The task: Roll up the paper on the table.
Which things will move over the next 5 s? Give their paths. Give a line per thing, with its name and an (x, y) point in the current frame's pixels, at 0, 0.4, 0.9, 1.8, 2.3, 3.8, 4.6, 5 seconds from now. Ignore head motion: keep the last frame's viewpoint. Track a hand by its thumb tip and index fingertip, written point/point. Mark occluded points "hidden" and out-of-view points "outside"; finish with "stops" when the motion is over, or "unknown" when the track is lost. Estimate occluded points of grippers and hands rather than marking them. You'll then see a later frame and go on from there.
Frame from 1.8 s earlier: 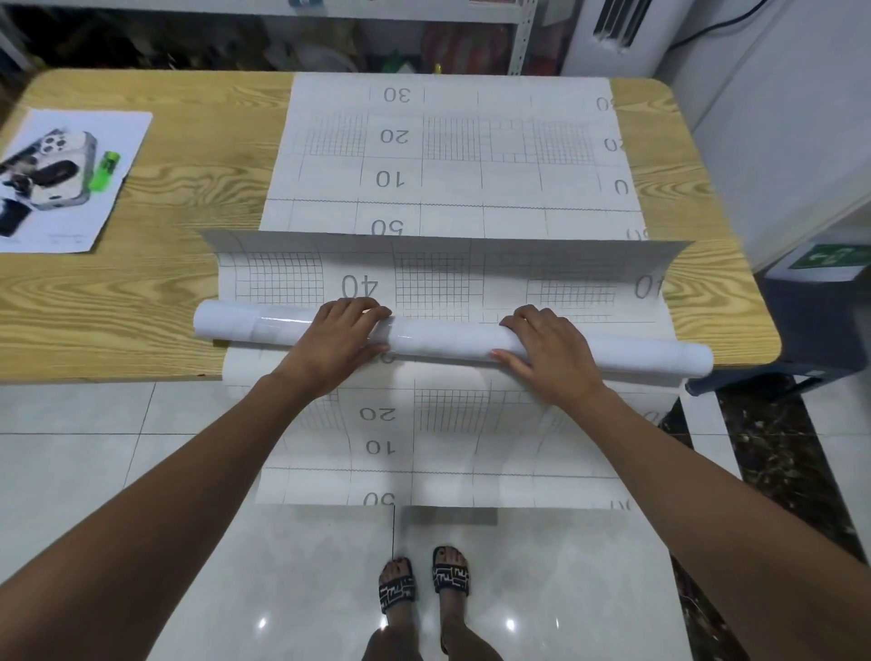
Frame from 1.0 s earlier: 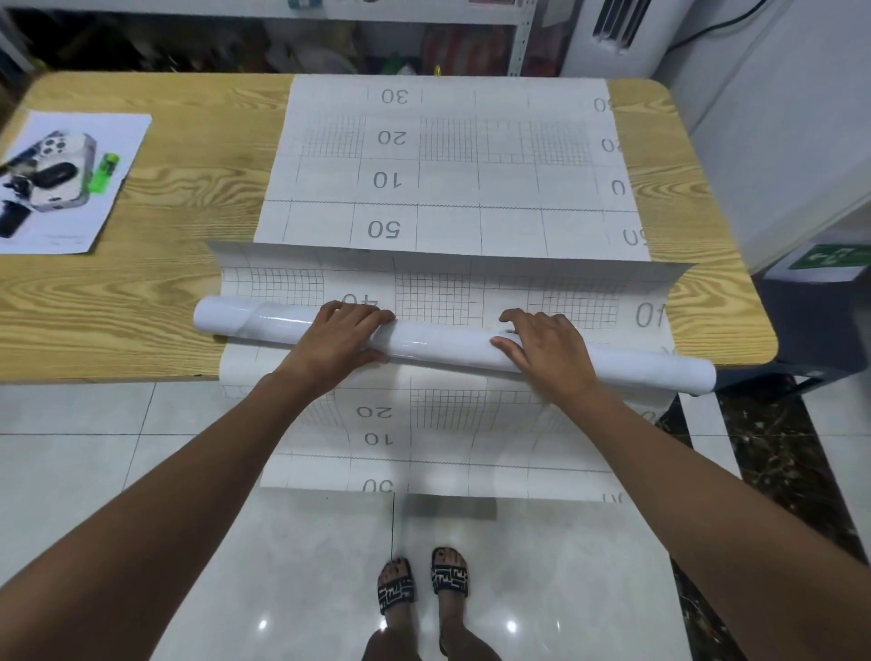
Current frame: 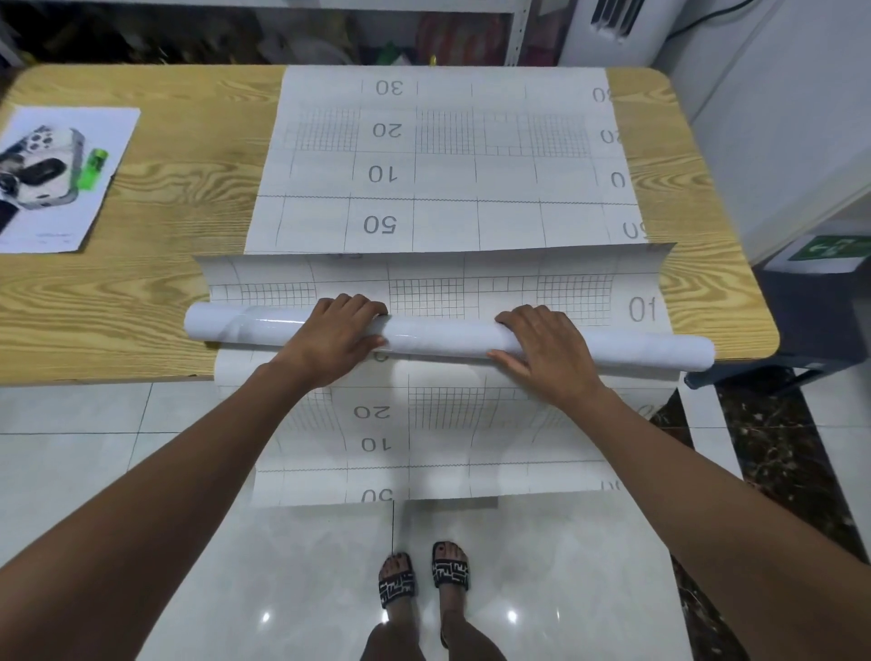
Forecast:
left hand: (382, 334)/(380, 314) (382, 325)/(378, 319) (381, 323)/(382, 309) (383, 351)/(387, 308) (375, 352)/(384, 309) (378, 325)/(379, 312) (373, 351)/(379, 314) (373, 342)/(383, 305)
right hand: (491, 345)/(506, 320) (487, 350)/(503, 320) (486, 345)/(502, 315) (490, 332)/(506, 323) (497, 322)/(507, 325) (484, 350)/(498, 315) (485, 329)/(500, 315) (488, 313)/(496, 303)

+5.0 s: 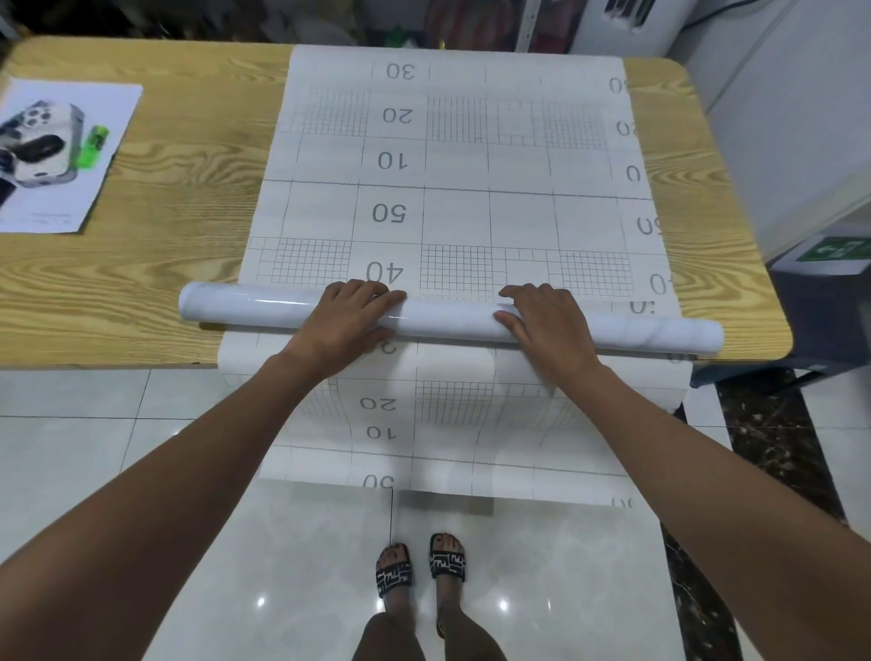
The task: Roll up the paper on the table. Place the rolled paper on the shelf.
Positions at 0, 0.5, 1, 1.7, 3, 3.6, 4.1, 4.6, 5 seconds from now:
glossy white paper roll: (450, 319) (451, 311) (450, 298) (449, 287) (452, 254) (498, 47) outside outside outside
left hand: (381, 334)/(392, 297) (392, 310)/(392, 284) (395, 286)/(392, 274) (400, 293)/(400, 257) (397, 269)/(393, 229) (387, 76)/outside outside outside outside
right hand: (500, 308)/(507, 297) (497, 310)/(509, 292) (491, 305)/(504, 284) (492, 300)/(496, 272) (502, 272)/(514, 247) (597, 82)/(617, 29) outside outside outside

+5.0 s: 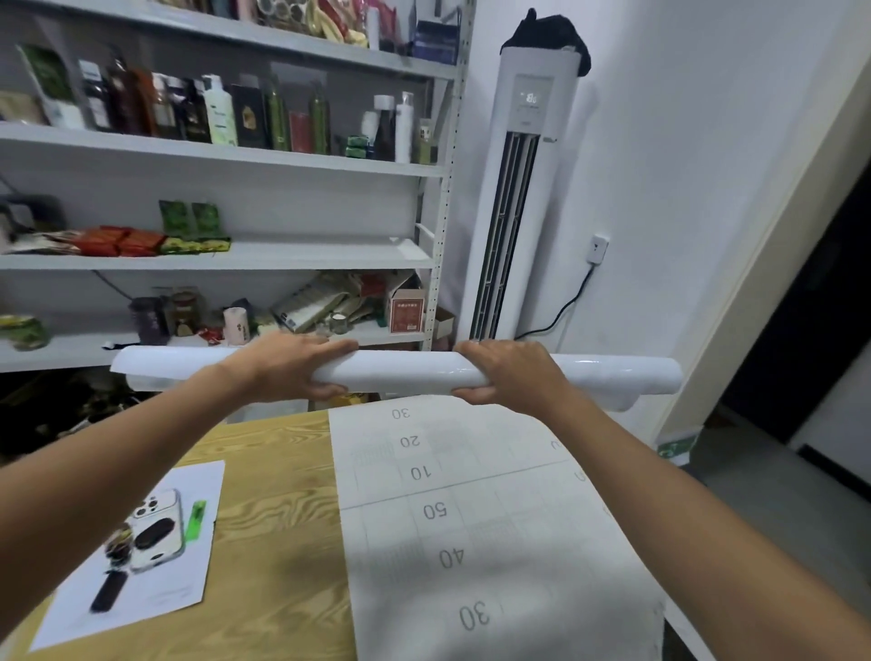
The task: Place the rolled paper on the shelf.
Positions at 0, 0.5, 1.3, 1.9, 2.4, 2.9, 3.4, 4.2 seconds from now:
glossy white paper roll: (400, 371) (321, 336) (168, 283) (31, 251) (58, 227) (131, 203) (193, 196) (260, 201)
left hand: (350, 383)/(363, 336) (270, 343)/(288, 297) (111, 292)/(132, 253) outside/(12, 217) (17, 233)/(39, 206) (101, 208)/(112, 191) (168, 198)/(177, 186) (240, 203)/(242, 194)
right hand: (453, 384)/(467, 349) (366, 352)/(383, 316) (201, 297)/(223, 264) (61, 272)/(95, 240) (87, 245)/(115, 219) (153, 215)/(173, 193) (204, 206)/(223, 193) (268, 208)/(283, 198)

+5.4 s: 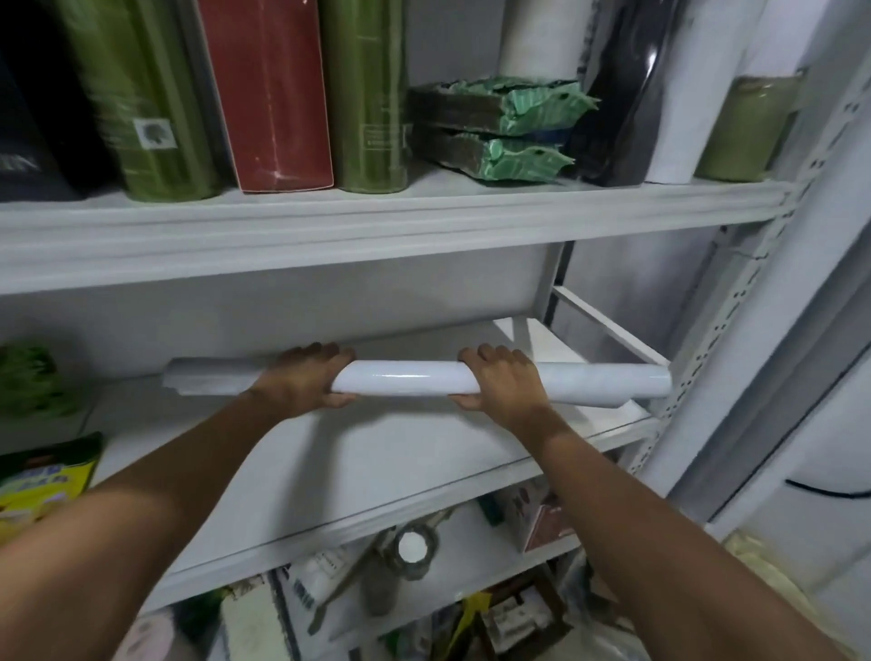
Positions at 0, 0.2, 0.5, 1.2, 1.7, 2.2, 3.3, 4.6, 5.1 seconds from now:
glossy white paper roll: (414, 379) (421, 368) (425, 367) (411, 361) (412, 361) (401, 351) (399, 347) (399, 340) (394, 330)
left hand: (343, 408)/(343, 369) (345, 413)/(344, 375) (350, 418)/(350, 376) (366, 395)/(348, 368) (362, 392)/(345, 373) (354, 382)/(339, 360) (349, 378)/(352, 344) (353, 370)/(356, 335) (350, 374)/(359, 334)
right hand: (461, 410)/(475, 373) (459, 400)/(468, 367) (453, 401)/(457, 368) (428, 389)/(433, 362) (425, 371)/(430, 360) (417, 367)/(420, 350) (417, 365)/(419, 342) (415, 360)/(414, 336) (413, 361)/(413, 330)

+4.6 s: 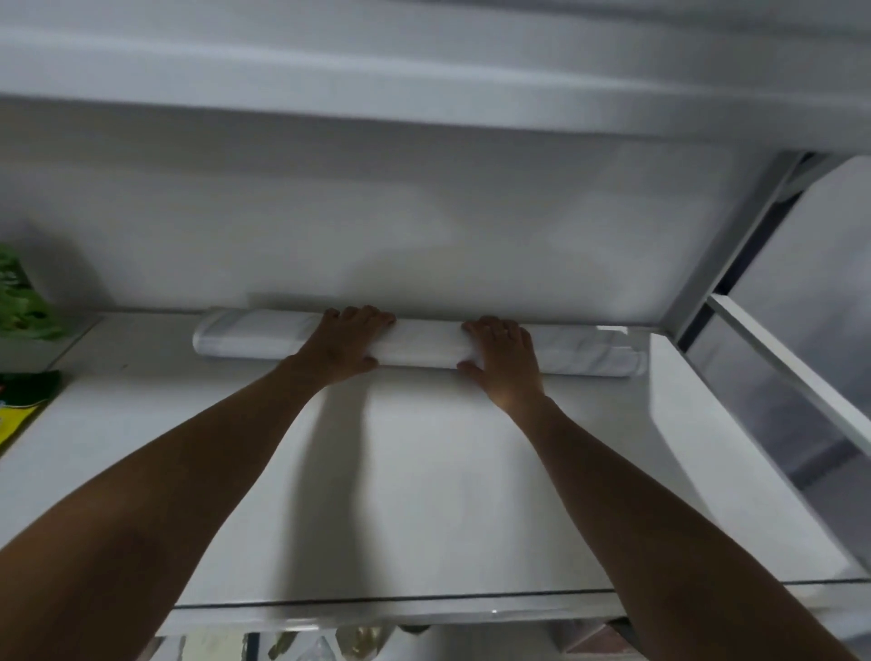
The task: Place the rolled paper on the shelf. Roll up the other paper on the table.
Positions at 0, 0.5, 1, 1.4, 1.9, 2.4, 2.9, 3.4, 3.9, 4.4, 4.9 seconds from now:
glossy white paper roll: (422, 343) (418, 325) (419, 343) (424, 353) (435, 339) (430, 348) (429, 372) (458, 411) (458, 411) (458, 411) hidden
left hand: (376, 360)/(390, 313) (370, 364)/(392, 312) (379, 364)/(391, 312) (376, 369)/(390, 321) (382, 359)/(395, 308) (391, 363)/(402, 316) (396, 387)/(407, 338) (418, 406)/(432, 343) (581, 399)/(597, 316) outside unknown
right hand: (464, 365)/(469, 330) (462, 364)/(472, 321) (460, 353)/(472, 310) (465, 367)/(475, 324) (475, 357)/(481, 313) (472, 363)/(481, 318) (469, 380)/(482, 332) (492, 392)/(506, 338) (631, 425)/(666, 363) outside unknown

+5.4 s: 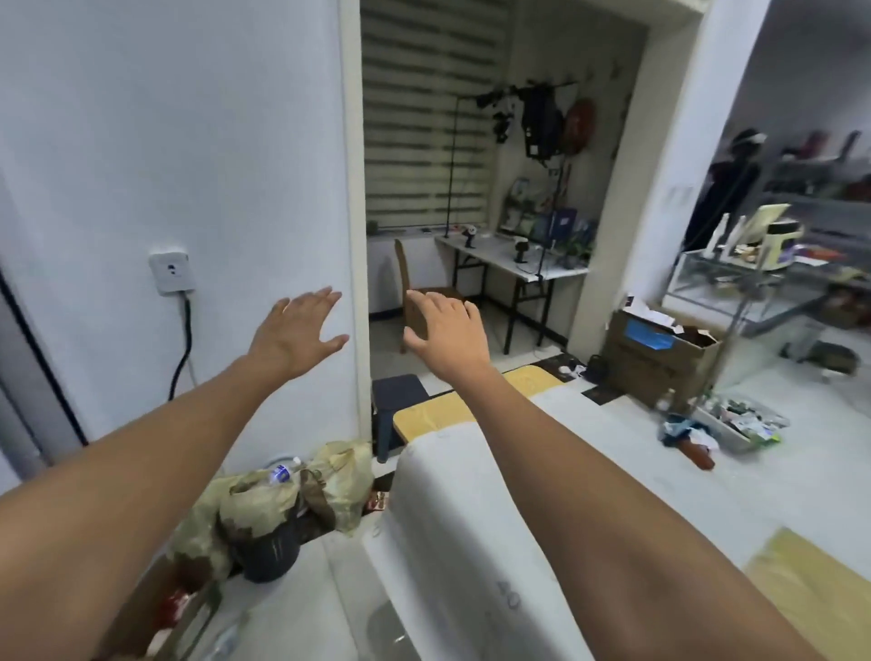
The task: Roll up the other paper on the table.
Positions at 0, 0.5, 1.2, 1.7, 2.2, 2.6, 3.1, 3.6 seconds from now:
left hand: (346, 330)/(336, 285) (489, 377)/(484, 326) (773, 456)/(761, 395) (870, 455)/(858, 391) outside outside outside outside
right hand: (408, 325)/(413, 287) (581, 393)/(588, 349) outside outside outside outside outside outside

